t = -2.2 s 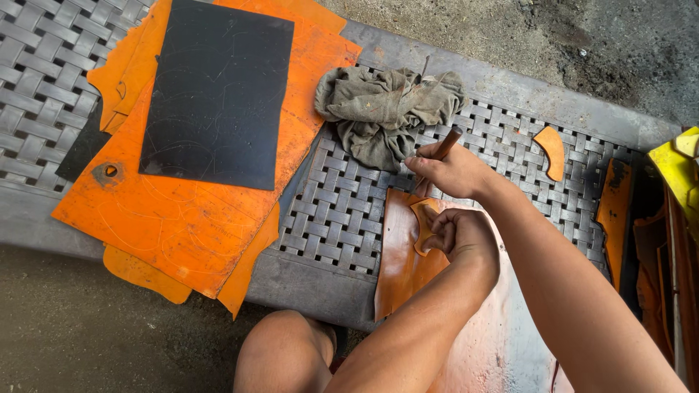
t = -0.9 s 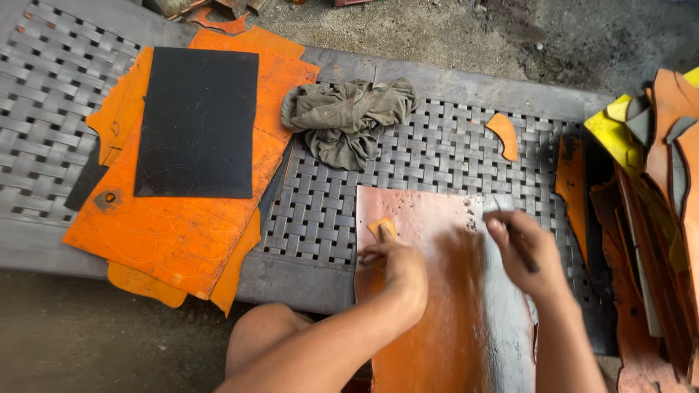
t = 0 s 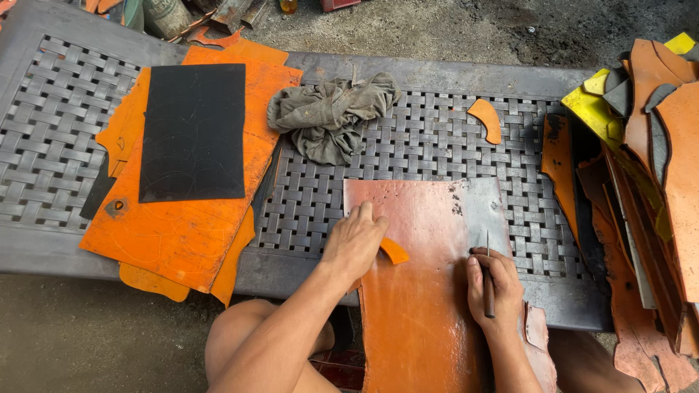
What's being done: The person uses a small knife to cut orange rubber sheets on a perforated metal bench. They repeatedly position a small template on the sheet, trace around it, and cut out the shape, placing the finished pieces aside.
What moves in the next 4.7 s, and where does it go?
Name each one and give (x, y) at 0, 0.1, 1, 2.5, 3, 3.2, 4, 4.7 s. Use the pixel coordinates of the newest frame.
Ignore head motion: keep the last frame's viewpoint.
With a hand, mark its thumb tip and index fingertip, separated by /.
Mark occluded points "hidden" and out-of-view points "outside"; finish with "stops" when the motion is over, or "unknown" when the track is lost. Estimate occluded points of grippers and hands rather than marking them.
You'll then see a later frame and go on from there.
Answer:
wooden-handled scribing knife: (488, 278) (489, 278) (421, 234) stops
small curved orange template: (390, 249) (386, 244) (400, 202) stops
left hand: (361, 236)/(376, 221) (355, 235)/(373, 217) (394, 216)/(389, 195) (398, 221)/(398, 195) (399, 220)/(398, 196) (399, 220)/(398, 196) (384, 211)/(399, 198) (383, 209)/(400, 198)
right hand: (473, 261)/(478, 257) (475, 260)/(479, 256) (402, 228)/(410, 210) stops

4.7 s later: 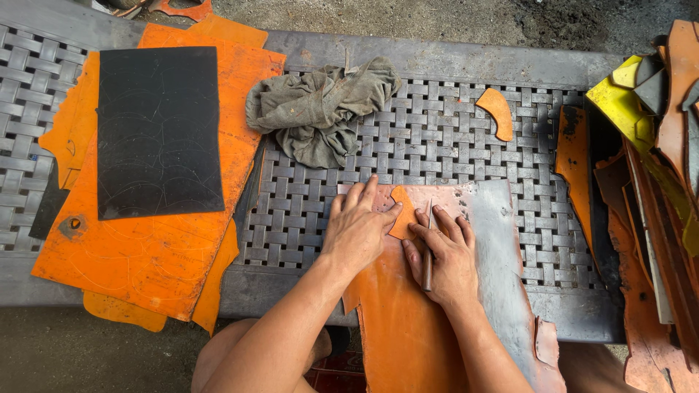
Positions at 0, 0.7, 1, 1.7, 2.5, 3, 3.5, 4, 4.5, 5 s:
wooden-handled scribing knife: (427, 250) (475, 197) (455, 183) (450, 228) (436, 281) (437, 277) (414, 175) (388, 185) (375, 183) (388, 152)
small curved orange template: (403, 212) (410, 213) (408, 212) (409, 213) (411, 235) (401, 225) (391, 215) (391, 224) (395, 222) (395, 214)
left hand: (382, 224)/(400, 210) (388, 229)/(398, 200) (391, 224)/(397, 192) (388, 229)/(393, 216) (403, 214)/(403, 217) (405, 213)/(406, 217) (425, 230)/(421, 227) (418, 236)/(415, 234) stops
right hand: (408, 244)/(414, 226) (456, 173)/(438, 183) (436, 166)/(427, 182) (432, 209)/(433, 225) (415, 253)/(407, 260) (428, 248)/(434, 259) (380, 186)/(387, 188) (367, 202)/(367, 208) (362, 198)/(369, 194) (363, 162)/(380, 175)

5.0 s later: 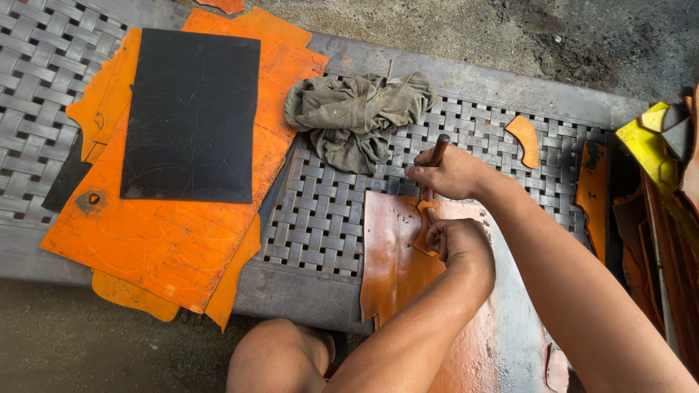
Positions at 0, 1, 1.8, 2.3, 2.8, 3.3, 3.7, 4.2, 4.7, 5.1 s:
wooden-handled scribing knife: (434, 165) (558, 282) (546, 322) (505, 324) (565, 243) (499, 269) stops
small curved orange template: (426, 226) (416, 232) (424, 289) (416, 274) (419, 265) (483, 227) stops
left hand: (446, 248)/(440, 246) (437, 274)/(426, 272) (397, 278)/(407, 257) (405, 292)/(399, 273) (410, 287)/(411, 256) (467, 257)/(479, 222) (462, 250)/(474, 219) stops
right hand: (408, 171)/(421, 186) (537, 260)/(538, 259) (533, 301)/(539, 297) (490, 295)/(490, 281) (547, 227)/(567, 201) (476, 264)/(488, 238) stops

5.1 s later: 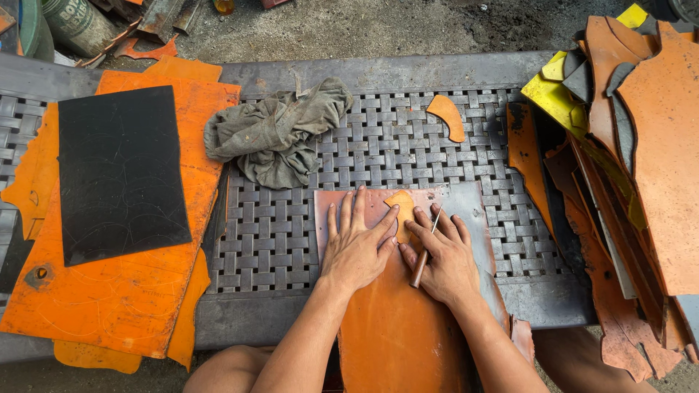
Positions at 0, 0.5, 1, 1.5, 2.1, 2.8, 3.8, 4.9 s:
wooden-handled scribing knife: (426, 250) (426, 250) (427, 250) (426, 252) (426, 252) hidden (427, 249) (444, 162)

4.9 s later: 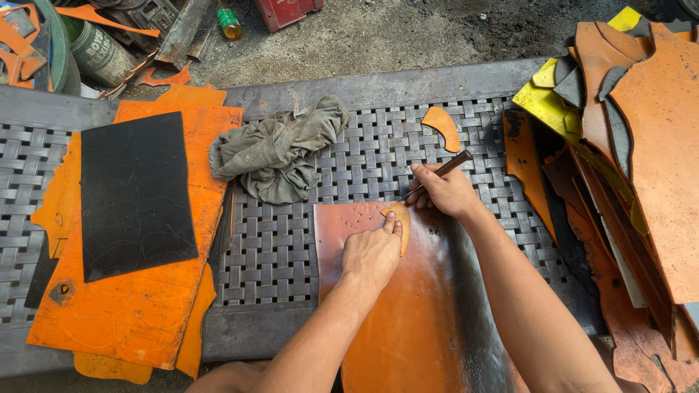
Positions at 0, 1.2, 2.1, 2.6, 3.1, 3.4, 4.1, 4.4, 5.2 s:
wooden-handled scribing knife: (437, 175) (405, 304) (495, 289) (383, 192) (382, 198) (367, 200) (391, 169) (391, 164) (475, 321)
small curved orange template: (401, 225) hidden hidden (394, 231) (391, 235) (391, 238) (391, 228) (390, 229) (369, 271)
left hand: (379, 244)/(396, 220) (401, 228)/(401, 231) (406, 231)/(408, 235) (423, 239)/(419, 239) (420, 242)/(416, 242) (419, 242)/(415, 240) (413, 242)/(406, 227) (408, 242)/(402, 229) (361, 306)/(350, 286)
right hand: (415, 165)/(414, 188) (395, 285)/(395, 272) (476, 254)/(470, 245) (360, 201)/(376, 204) (367, 215)/(365, 217) (355, 218)/(365, 216) (371, 174)/(379, 186) (376, 179)/(385, 185) (456, 312)/(469, 304)

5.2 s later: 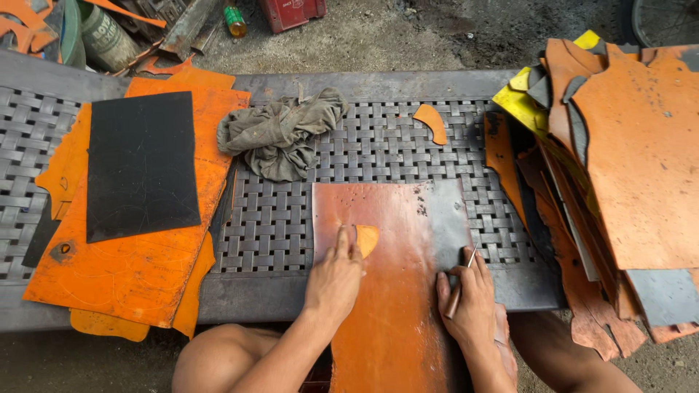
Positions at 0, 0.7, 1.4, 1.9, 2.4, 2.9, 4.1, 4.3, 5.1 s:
wooden-handled scribing knife: (459, 285) (455, 297) (434, 263) (429, 242) (427, 239) (428, 239) (427, 238) (427, 239) (430, 245)
small curved orange template: (366, 239) (356, 303) (396, 227) (408, 205) stops
left hand: (357, 270)/(348, 252) (328, 299)/(345, 283) (389, 243)/(394, 219) (401, 220)/(402, 199) (401, 221)/(400, 199) (401, 221)/(399, 199) (403, 222)/(399, 201) (397, 216)/(400, 201) (393, 219)/(397, 201)
right hand: (443, 277)/(454, 271) (436, 291)/(448, 281) (413, 260)/(425, 252) (411, 235)/(419, 235) (413, 234)/(419, 234) (413, 235)/(417, 233) (413, 234)/(418, 233) (414, 234)/(418, 232) (414, 234)/(422, 238)

